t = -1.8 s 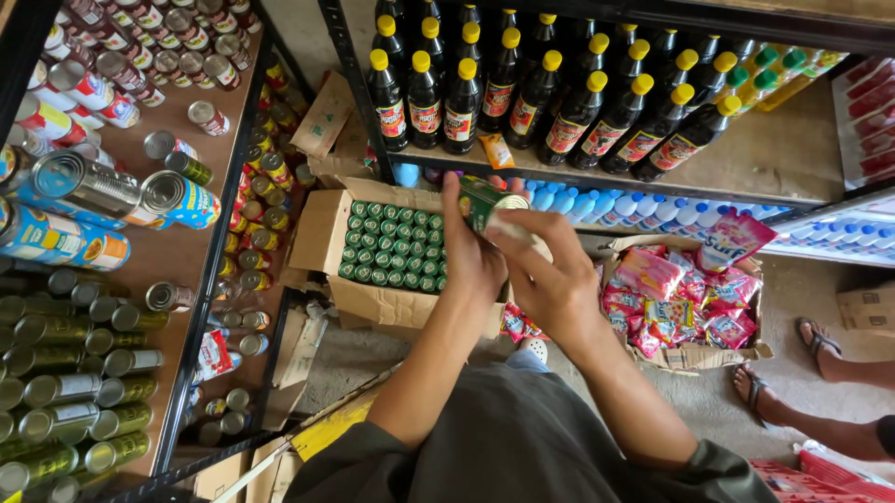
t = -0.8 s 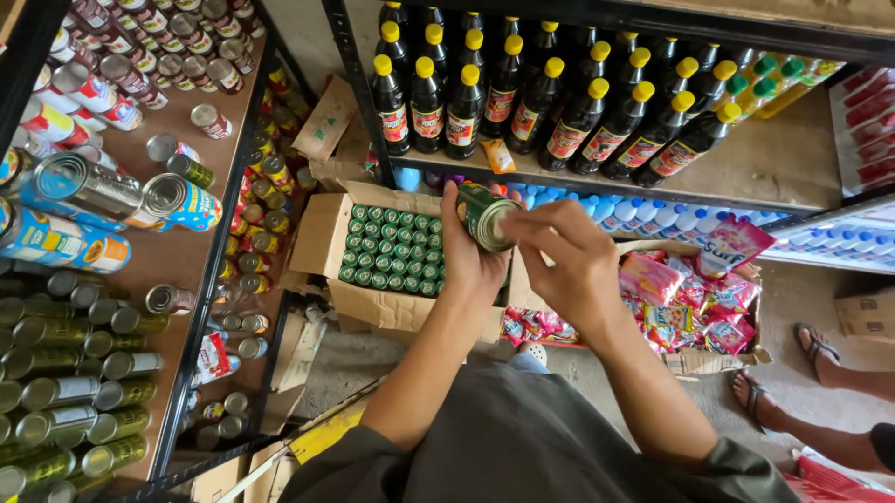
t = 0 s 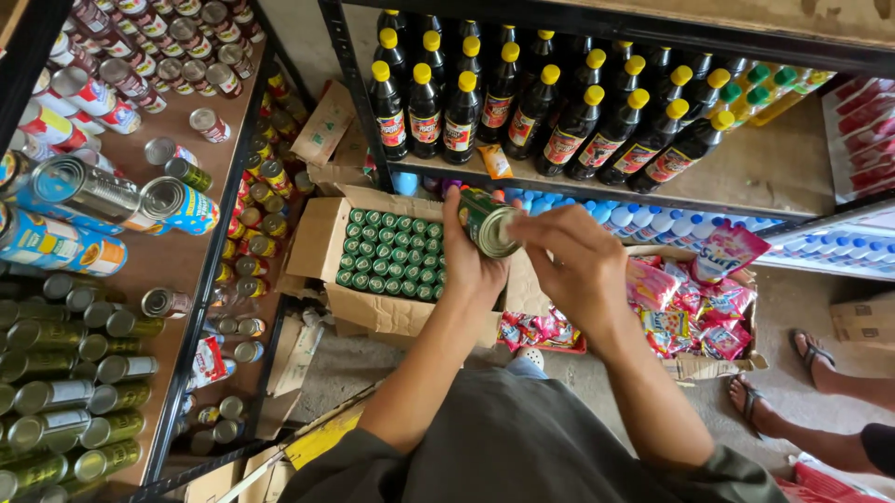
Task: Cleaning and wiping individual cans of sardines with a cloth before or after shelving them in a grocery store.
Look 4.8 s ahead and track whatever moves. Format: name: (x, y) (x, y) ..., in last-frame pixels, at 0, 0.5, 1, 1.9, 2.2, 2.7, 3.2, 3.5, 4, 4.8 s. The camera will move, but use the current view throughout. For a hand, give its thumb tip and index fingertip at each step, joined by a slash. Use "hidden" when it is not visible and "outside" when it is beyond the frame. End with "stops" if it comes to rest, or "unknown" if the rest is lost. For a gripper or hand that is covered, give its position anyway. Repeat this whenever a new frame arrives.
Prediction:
green sardine can: (488, 222) (489, 223) (523, 218) (584, 222) (606, 217) (642, 220) (651, 239) (653, 237) (656, 237) (817, 119)
small white cloth: (515, 224) (495, 247) (542, 243) (664, 244) (694, 241) (724, 256) (735, 276) (732, 277) (755, 258) (793, 170)
left hand: (456, 190)/(487, 198) (461, 188)/(491, 199) (498, 184)/(528, 194) (558, 177)/(576, 190) (582, 174)/(601, 186) (628, 180)/(636, 197) (638, 198)/(646, 212) (640, 198)/(649, 212) (641, 191)/(650, 207) (869, 158)/(852, 56)
right hand: (525, 228)/(507, 232) (507, 255)/(488, 258) (556, 246)/(542, 248) (683, 246)/(657, 251) (708, 243)/(686, 247) (737, 261)/(729, 265) (746, 282)/(739, 287) (743, 283)/(738, 287) (765, 264)/(762, 263) (756, 165)/(790, 147)

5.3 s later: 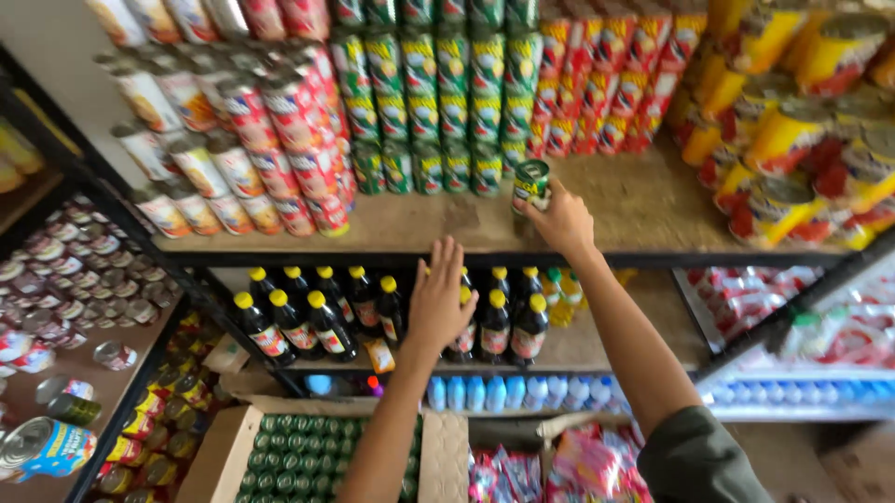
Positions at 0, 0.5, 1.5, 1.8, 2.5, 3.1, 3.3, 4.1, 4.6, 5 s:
green sardine can: hidden hidden (390, 489) outside outside (426, 439) (460, 454) (476, 426) (468, 419) (478, 425)
small white cloth: hidden hidden (430, 463) (450, 500) (455, 495) (430, 477) (459, 424) (485, 400) (474, 429) (486, 417)
left hand: (474, 296)/(461, 245) (459, 302)/(461, 251) (399, 489)/(392, 474) outside/(391, 499) outside/(409, 491) (400, 427)/(437, 421) (440, 422)/(460, 417) (458, 397)/(474, 390) (465, 402)/(466, 381) (457, 406)/(473, 389)
right hand: (514, 203)/(541, 193) (523, 200)/(531, 179) (431, 465)/(425, 449) (455, 501)/(448, 492) (456, 498)/(459, 481) (433, 497)/(419, 493) (459, 435)/(445, 435) (488, 416)/(485, 425) (485, 438)/(489, 445) (483, 435)/(483, 441)

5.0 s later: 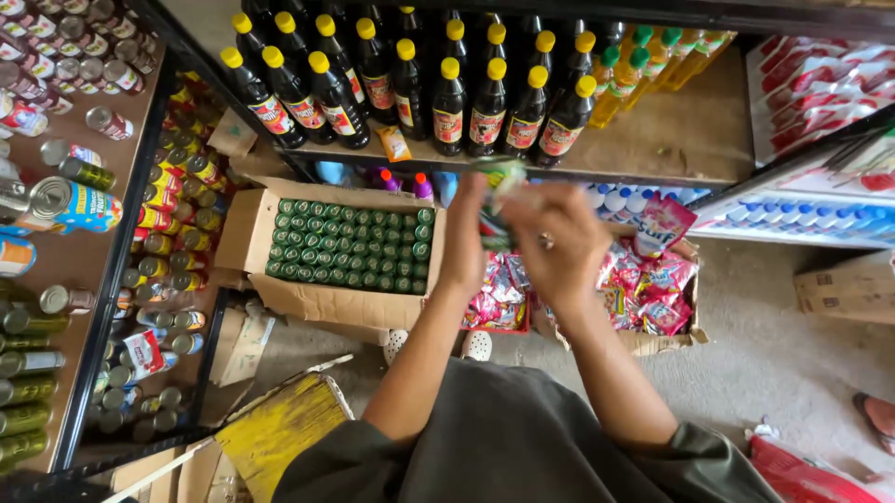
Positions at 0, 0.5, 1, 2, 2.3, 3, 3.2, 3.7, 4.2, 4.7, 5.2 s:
green sardine can: (498, 203) (498, 188) (516, 207) (499, 220) (510, 227) (499, 191) (509, 222) (498, 212) (480, 198) (481, 201) (506, 219)
small white cloth: (512, 189) (512, 223) (537, 207) (511, 193) (519, 187) (498, 227) (516, 185) (505, 194) (483, 236) (487, 226) (517, 182)
left hand: (474, 181)/(492, 166) (482, 170)/(489, 148) (515, 183)/(511, 161) (496, 191)/(514, 176) (496, 182)/(514, 175) (488, 171)/(502, 154) (496, 182)/(518, 180) (486, 177)/(501, 157) (463, 166)/(491, 158) (467, 179)/(489, 169) (501, 184)/(513, 169)
right hand: (506, 208)/(506, 215) (513, 232)/(506, 233) (530, 205)/(527, 205) (507, 208)/(505, 211) (511, 197)/(516, 193) (495, 235)/(488, 238) (509, 190)/(508, 191) (498, 204)/(496, 207) (484, 247)/(476, 252) (487, 231)/(478, 238) (513, 194)/(514, 191)

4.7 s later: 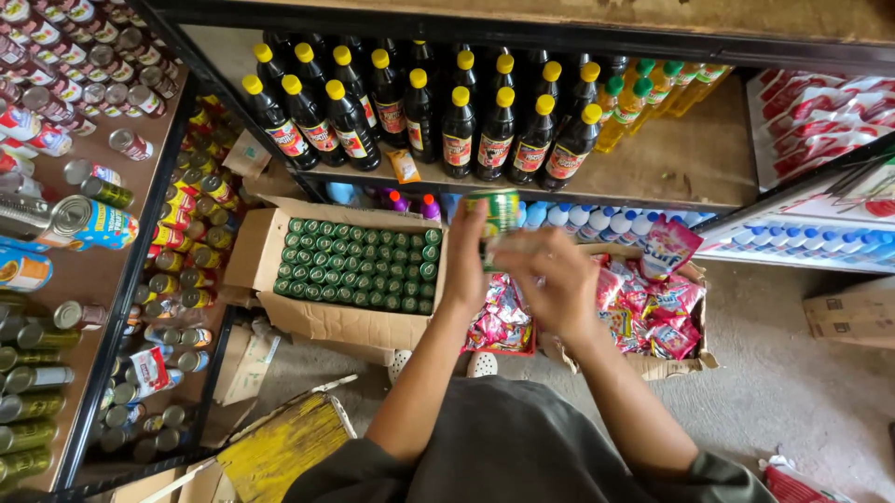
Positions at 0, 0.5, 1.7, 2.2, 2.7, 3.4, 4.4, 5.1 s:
green sardine can: (494, 224) (518, 242) (516, 241) (507, 232) (503, 211) (520, 239) (502, 213) (502, 240)
small white cloth: (499, 247) (529, 206) (527, 203) (521, 222) (504, 246) (532, 211) (505, 247) (514, 209)
left hand: (481, 202)/(502, 192) (514, 208)/(525, 193) (511, 203)/(511, 178) (502, 200)/(516, 187) (484, 189)/(499, 174) (513, 202)/(535, 193) (487, 177)/(487, 167) (492, 204)/(511, 191)
right hand: (499, 253)/(490, 259) (525, 217)/(526, 215) (519, 213)/(522, 211) (517, 228)/(518, 234) (496, 257)/(498, 256) (529, 220)/(531, 230) (499, 258)/(494, 257) (509, 218)/(505, 219)

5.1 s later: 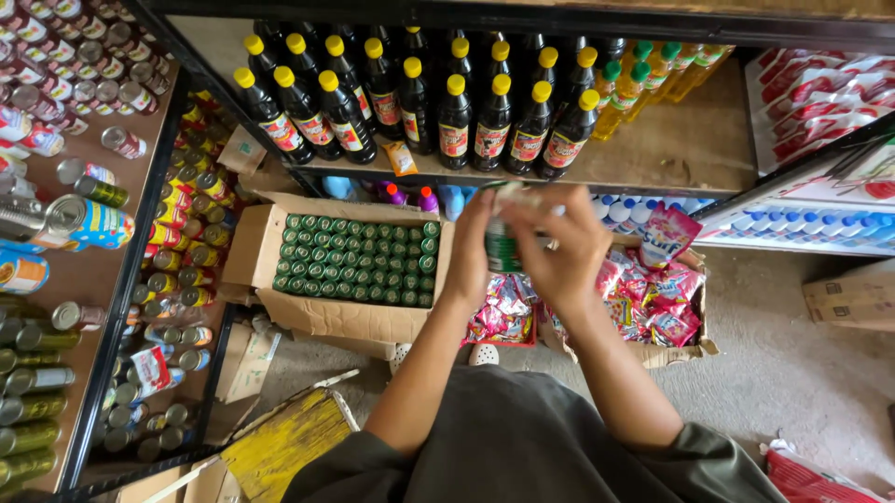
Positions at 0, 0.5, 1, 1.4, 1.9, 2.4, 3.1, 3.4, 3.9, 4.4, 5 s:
green sardine can: (503, 231) (497, 215) (488, 211) (497, 208) (499, 214) (517, 218) (512, 212) (517, 236) (508, 228) (499, 218) (493, 229)
small white cloth: (515, 198) (499, 231) (492, 250) (497, 235) (501, 246) (513, 228) (515, 230) (531, 190) (516, 204) (502, 232) (499, 269)
left hand: (492, 194)/(512, 180) (479, 188)/(512, 180) (484, 186)/(484, 167) (473, 181)/(500, 173) (488, 173)/(493, 174) (502, 182)/(500, 172) (489, 186)/(512, 167) (507, 194)/(532, 178) (498, 193)/(508, 178) (484, 189)/(511, 180) (468, 198)/(519, 212)
right hand: (510, 208)/(507, 209) (498, 240)/(492, 246) (489, 259)/(481, 264) (500, 245)/(491, 253) (503, 255)/(491, 258) (521, 234)/(528, 239) (511, 239)/(504, 243) (518, 197)/(519, 193) (514, 214)/(511, 220) (500, 242)/(496, 244) (494, 282)/(495, 285)

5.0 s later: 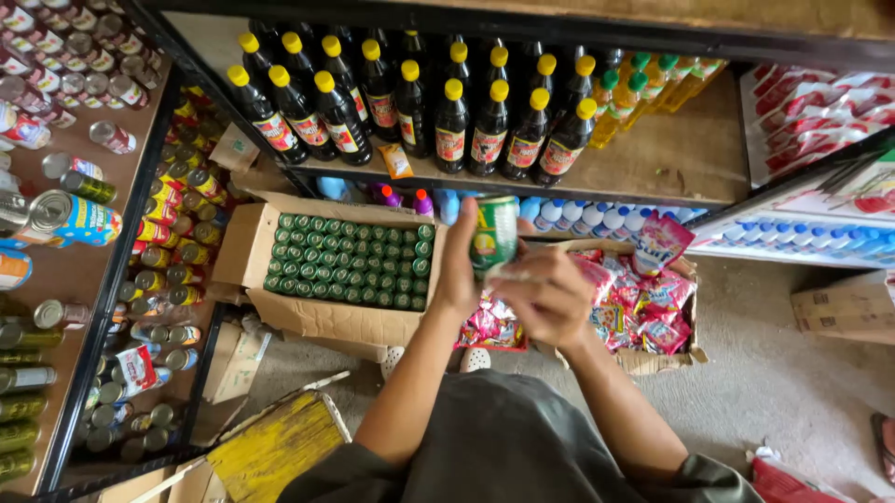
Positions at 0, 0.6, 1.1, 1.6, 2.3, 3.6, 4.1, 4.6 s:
green sardine can: (494, 233) (517, 235) (517, 238) (511, 232) (509, 227) (515, 229) (515, 226) (509, 225)
small white cloth: (499, 274) (537, 225) (516, 251) (512, 248) (528, 240) (544, 235) (543, 233) (531, 232)
left hand: (470, 202)/(520, 218) (532, 249)/(525, 206) (528, 246)/(528, 214) (523, 229)/(520, 206) (529, 228)/(516, 202) (527, 237)/(524, 204) (529, 242)/(524, 202) (529, 230)/(515, 200)
right hand: (494, 287)/(495, 290) (541, 227)/(539, 222) (517, 251)/(508, 254) (509, 246)/(509, 232) (514, 244)/(527, 215) (526, 219)/(526, 220) (529, 212)/(528, 223) (539, 237)/(533, 238)

